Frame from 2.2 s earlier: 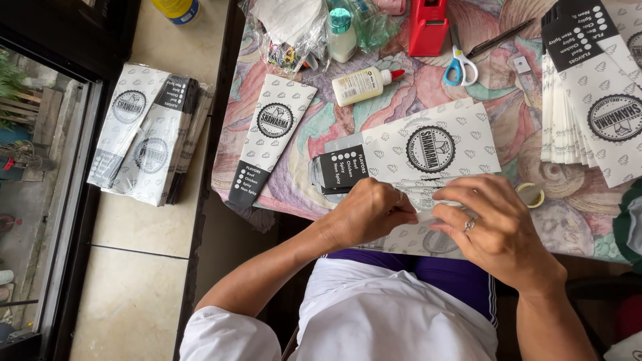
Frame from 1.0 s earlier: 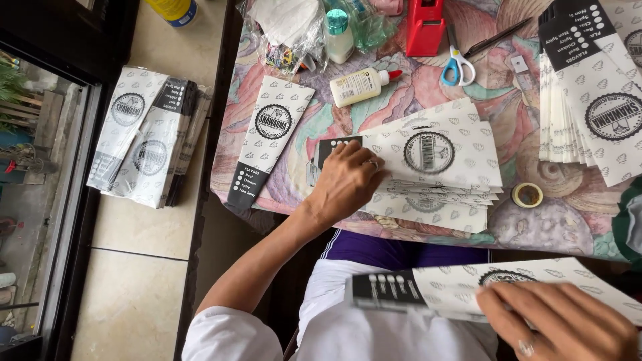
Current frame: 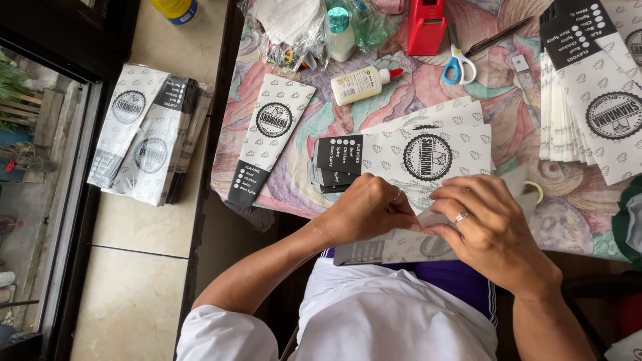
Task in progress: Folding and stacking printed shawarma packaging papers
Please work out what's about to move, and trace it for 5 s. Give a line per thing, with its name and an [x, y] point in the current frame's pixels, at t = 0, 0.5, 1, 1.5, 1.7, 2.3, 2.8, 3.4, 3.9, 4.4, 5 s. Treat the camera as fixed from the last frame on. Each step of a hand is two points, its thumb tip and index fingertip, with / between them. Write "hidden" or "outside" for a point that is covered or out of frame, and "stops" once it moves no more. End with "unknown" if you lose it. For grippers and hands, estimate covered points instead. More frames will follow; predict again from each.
folded shawarma paper bundle: [426, 229] [426, 259] [497, 278] [434, 166] [428, 152] [409, 167] [409, 173] [402, 166] [409, 170] [408, 172] hidden
folded shawarma paper bundle: [267, 137] [267, 137] [267, 137] [267, 137] [267, 137] [267, 137] [267, 137] [267, 137] [267, 137] [269, 142] [396, 168]
printed shawarma paper sheet: hidden [426, 168] [419, 144] [386, 159] hidden hidden hidden hidden hidden hidden hidden
left hand: [417, 225]/[410, 220] [374, 127]/[369, 154] [375, 149]/[378, 155] [331, 130]/[335, 123] [317, 130]/[318, 122] [376, 214]/[386, 143] [365, 187]/[388, 140] [393, 181]/[389, 142] [364, 168]/[355, 130] [281, 156]/[271, 153] [379, 188]/[362, 154]
right hand: [426, 225]/[434, 209] [414, 295]/[421, 291] outside/[489, 291] [483, 136]/[470, 150] [425, 146]/[423, 158] [439, 218]/[403, 128] [446, 206]/[408, 138] [409, 183]/[398, 146] [432, 198]/[441, 141] [458, 200]/[462, 138] [470, 155]/[496, 112]

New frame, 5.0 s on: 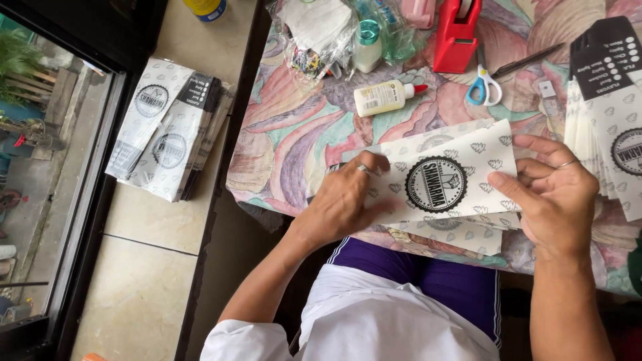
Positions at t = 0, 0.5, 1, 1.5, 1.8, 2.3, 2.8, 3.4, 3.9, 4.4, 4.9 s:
folded shawarma paper bundle: [416, 186] [433, 183] [439, 191] [463, 232] [502, 333] [451, 259] [449, 238] [452, 254] [494, 323] [505, 358] [475, 252]
printed shawarma paper sheet: hidden hidden hidden [445, 160] [432, 170] [433, 185] [433, 185] [433, 185] hidden hidden hidden
printed shawarma paper sheet: hidden hidden hidden hidden hidden hidden hidden hidden [459, 177] [444, 168] [435, 168]
left hand: [398, 204]/[383, 169] [399, 192]/[399, 195] [412, 190]/[403, 186] [400, 148]/[391, 150] [402, 141]/[398, 148] [428, 230]/[422, 219] [423, 237]/[420, 230] [420, 225]/[396, 228] [406, 133]/[402, 134] [404, 141]/[403, 138] [409, 202]/[409, 188]
right hand: [491, 178]/[521, 137] [509, 186]/[521, 162] [443, 191]/[449, 191] [466, 249]/[469, 253] [525, 359]/[507, 325] [464, 257]/[470, 260] [446, 248]/[453, 231] [452, 232]/[461, 246] outside/[486, 359] outside/[508, 347] [508, 267]/[499, 236]

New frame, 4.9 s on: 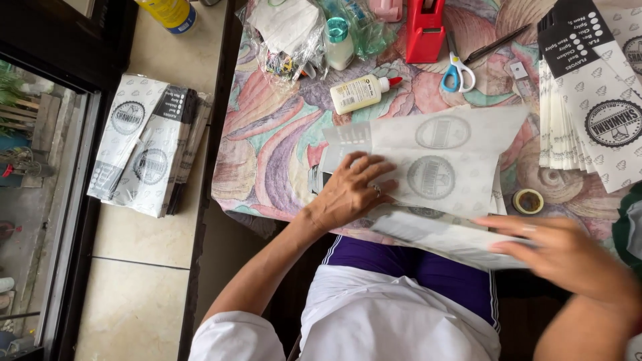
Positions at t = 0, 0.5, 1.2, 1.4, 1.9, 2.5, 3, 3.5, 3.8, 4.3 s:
folded shawarma paper bundle: [456, 241] [525, 198] [547, 184] [547, 184] [547, 184] [547, 184] [547, 184] [547, 184] [553, 185] [549, 194]
printed shawarma paper sheet: [416, 160] [419, 173] [430, 167] [423, 174] [432, 161] [422, 180] stops
left hand: [395, 197]/[393, 183] [403, 197]/[395, 196] [401, 209]/[403, 187] [386, 213]/[383, 201] [407, 191]/[378, 164] [381, 213]/[394, 158] [400, 190]/[395, 151] [406, 199]/[393, 153] [408, 198]/[388, 151] [403, 191]/[399, 171]
right hand: [499, 252]/[487, 223] [514, 200]/[525, 185] [429, 210]/[426, 192] [422, 222]/[423, 203] [475, 210]/[485, 191] [440, 222]/[431, 161] [408, 202]/[405, 164] [513, 214]/[515, 179] [521, 229]/[550, 203] [546, 228]/[558, 215]

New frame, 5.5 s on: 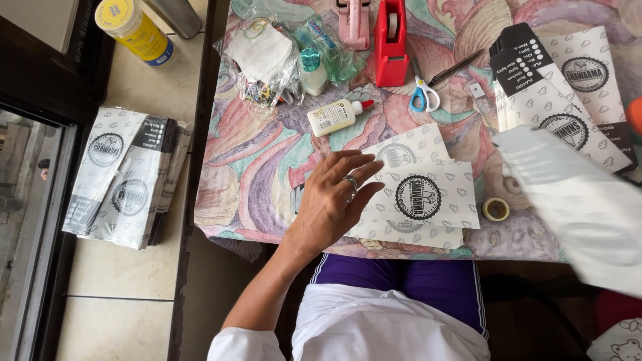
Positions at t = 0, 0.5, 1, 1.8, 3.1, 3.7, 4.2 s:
folded shawarma paper bundle: hidden [468, 239] [408, 206] [461, 312] [414, 224] [448, 276] [458, 309]
printed shawarma paper sheet: hidden hidden hidden [400, 169] [398, 185] stops
printed shawarma paper sheet: hidden hidden hidden hidden hidden [420, 159] [399, 141]
left hand: [385, 185]/[385, 166] [443, 184]/[436, 158] [388, 184]/[383, 183] [364, 139]/[368, 144] [405, 225]/[385, 221] [362, 135]/[362, 147] [360, 138]/[359, 143]

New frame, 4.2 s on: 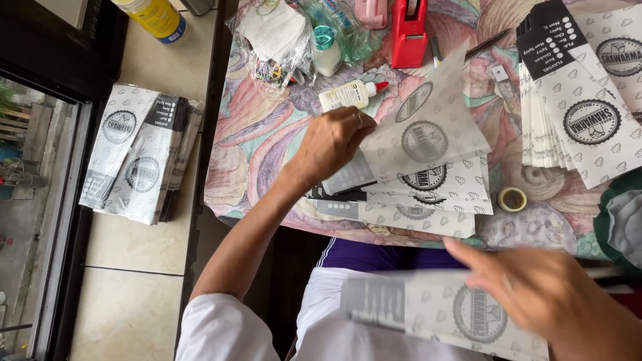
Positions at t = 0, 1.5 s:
folded shawarma paper bundle: [456, 306] [426, 217]
printed shawarma paper sheet: [411, 130] [414, 169]
left hand: [371, 126]/[369, 131] [410, 210]/[406, 205]
right hand: [471, 295]/[454, 245] [437, 224]/[440, 194]

